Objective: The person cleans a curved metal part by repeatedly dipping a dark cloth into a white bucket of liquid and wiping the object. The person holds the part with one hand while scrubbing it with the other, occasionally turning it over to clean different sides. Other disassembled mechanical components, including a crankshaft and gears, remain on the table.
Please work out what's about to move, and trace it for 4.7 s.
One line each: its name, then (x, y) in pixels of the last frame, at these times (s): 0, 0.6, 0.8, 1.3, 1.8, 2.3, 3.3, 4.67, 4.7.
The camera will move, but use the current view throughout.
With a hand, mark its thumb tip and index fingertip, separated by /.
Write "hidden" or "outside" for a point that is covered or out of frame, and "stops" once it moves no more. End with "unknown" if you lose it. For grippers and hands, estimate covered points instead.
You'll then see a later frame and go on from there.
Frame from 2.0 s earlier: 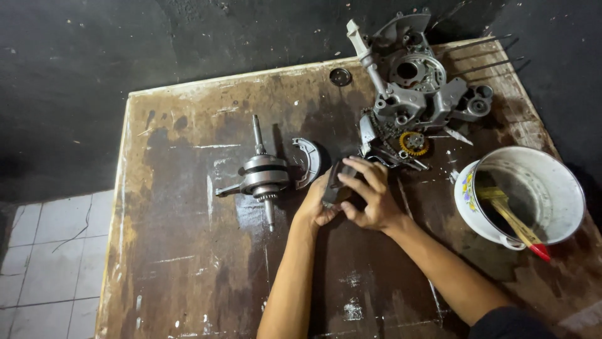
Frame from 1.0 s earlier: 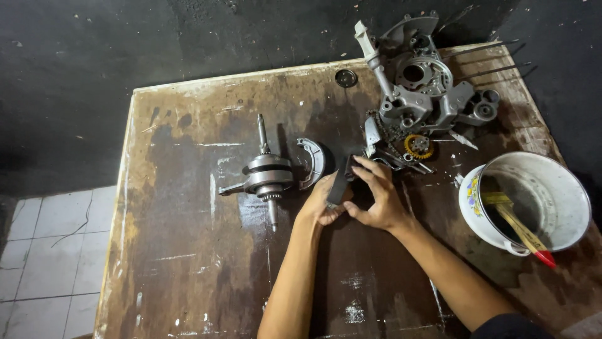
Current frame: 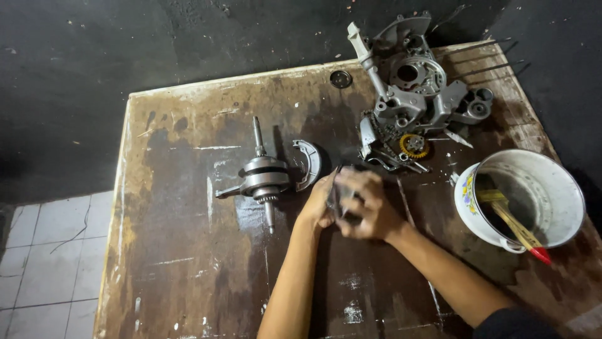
right hand: (336, 219)/(343, 200) (341, 231)/(343, 213) (345, 202)/(346, 192) (343, 204)/(340, 194) (338, 208)/(332, 200) (345, 198)/(340, 181) (334, 224)/(331, 208) (336, 221)/(333, 199) (336, 224)/(331, 201)

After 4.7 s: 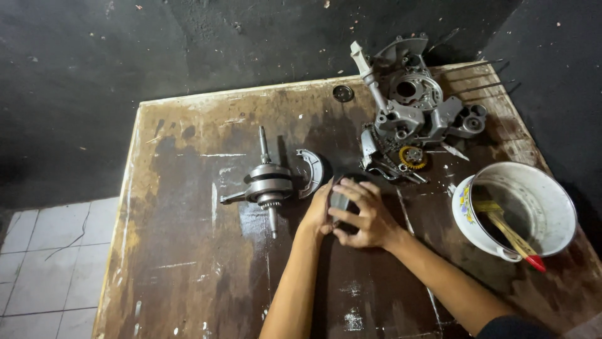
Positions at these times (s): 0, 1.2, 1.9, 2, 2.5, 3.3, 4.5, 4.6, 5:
small dark abrasive cloth: (332, 201) (336, 186) (346, 174) (340, 182) (345, 175) (343, 179) (333, 204) (337, 190) (332, 201)
right hand: (336, 231)/(332, 209) (338, 217)/(340, 186) (340, 213)/(350, 177) (342, 227)/(345, 189) (348, 214)/(350, 178) (350, 216)/(349, 182) (338, 237)/(335, 213) (339, 223)/(340, 192) (336, 238)/(332, 217)

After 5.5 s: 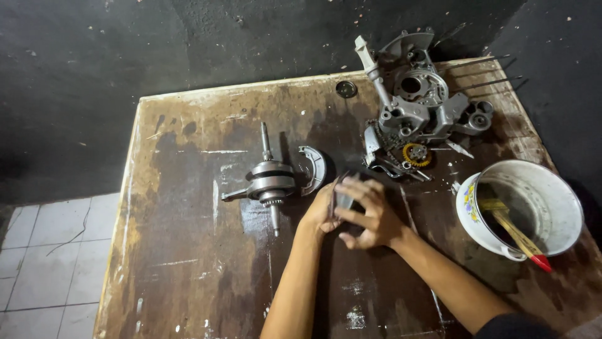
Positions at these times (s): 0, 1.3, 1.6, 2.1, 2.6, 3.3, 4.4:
curved metal brake shoe: (343, 198) (340, 192) (341, 193) (340, 197) (332, 181) stops
small dark abrasive cloth: (335, 198) (350, 167) (349, 169) (348, 186) (545, 162) hidden (502, 205)
right hand: (340, 234)/(337, 209) (347, 201)/(356, 168) (354, 203)/(355, 170) (362, 193)/(359, 188) (556, 176)/(560, 171) (519, 205)/(522, 203) (513, 216)/(521, 210)

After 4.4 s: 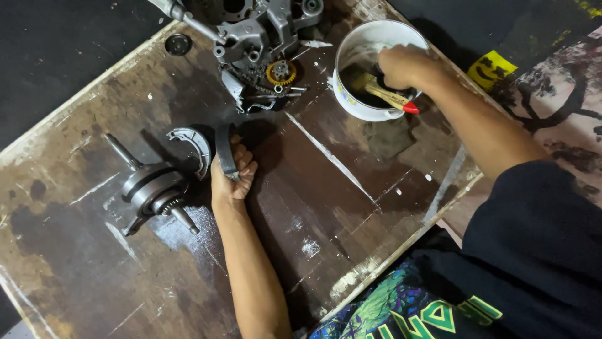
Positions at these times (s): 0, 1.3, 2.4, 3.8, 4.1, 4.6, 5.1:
curved metal brake shoe: (225, 151) (228, 154) (242, 176) (243, 181) (240, 170) stops
small dark abrasive cloth: (379, 73) (404, 39) (222, 166) (224, 185) (221, 170) stops
left hand: (227, 143)/(233, 142) (231, 147)/(237, 145) (232, 169)/(244, 162) (223, 165)/(238, 157) stops
right hand: (392, 77)/(394, 68) (408, 48)/(416, 36) (245, 198)/(226, 174) (250, 210)/(232, 187) (246, 197)/(228, 168) (235, 194)/(227, 169) (234, 192)/(229, 167)

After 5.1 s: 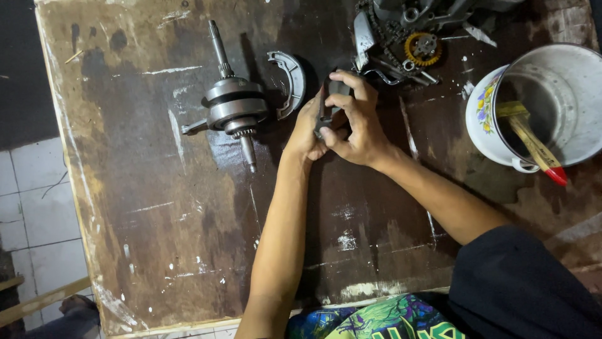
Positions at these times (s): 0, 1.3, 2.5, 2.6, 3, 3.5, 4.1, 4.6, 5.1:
curved metal brake shoe: (332, 100) (334, 109) (333, 105) (334, 106) (336, 106) (337, 109) (336, 108) (342, 107) (336, 112)
small dark abrasive cloth: (324, 96) (328, 102) (337, 83) (342, 81) (330, 101) (327, 121) (329, 108) stops
left hand: (318, 88)/(338, 89) (331, 97)/(344, 90) (327, 86)/(346, 84) (327, 89)/(344, 83) (325, 87)/(345, 83) (328, 84)/(348, 89) (330, 86)/(351, 82) (331, 84)/(350, 83) (331, 82)/(350, 92)
right hand: (321, 130)/(329, 100) (330, 153)/(329, 113) (327, 141)/(345, 83) (328, 142)/(350, 73) (326, 144)/(337, 97) (330, 161)/(335, 110) (346, 131)/(345, 117) (346, 137)/(339, 101) (335, 141)/(334, 117)

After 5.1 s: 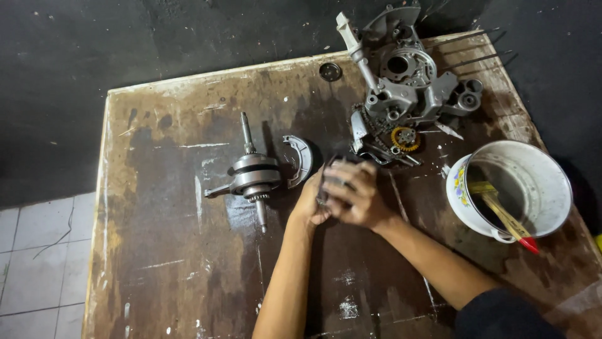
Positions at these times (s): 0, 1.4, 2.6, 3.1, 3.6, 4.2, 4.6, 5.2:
small dark abrasive cloth: (324, 179) (321, 178) (325, 167) (328, 166) (329, 163) (326, 170) (332, 157) (334, 156)
right hand: (327, 206)/(326, 188) (324, 209)/(327, 179) (323, 208)/(331, 163) (324, 208)/(335, 161) (325, 205)/(336, 160) (324, 208)/(333, 165) (324, 204)/(336, 159) (325, 207)/(337, 160)

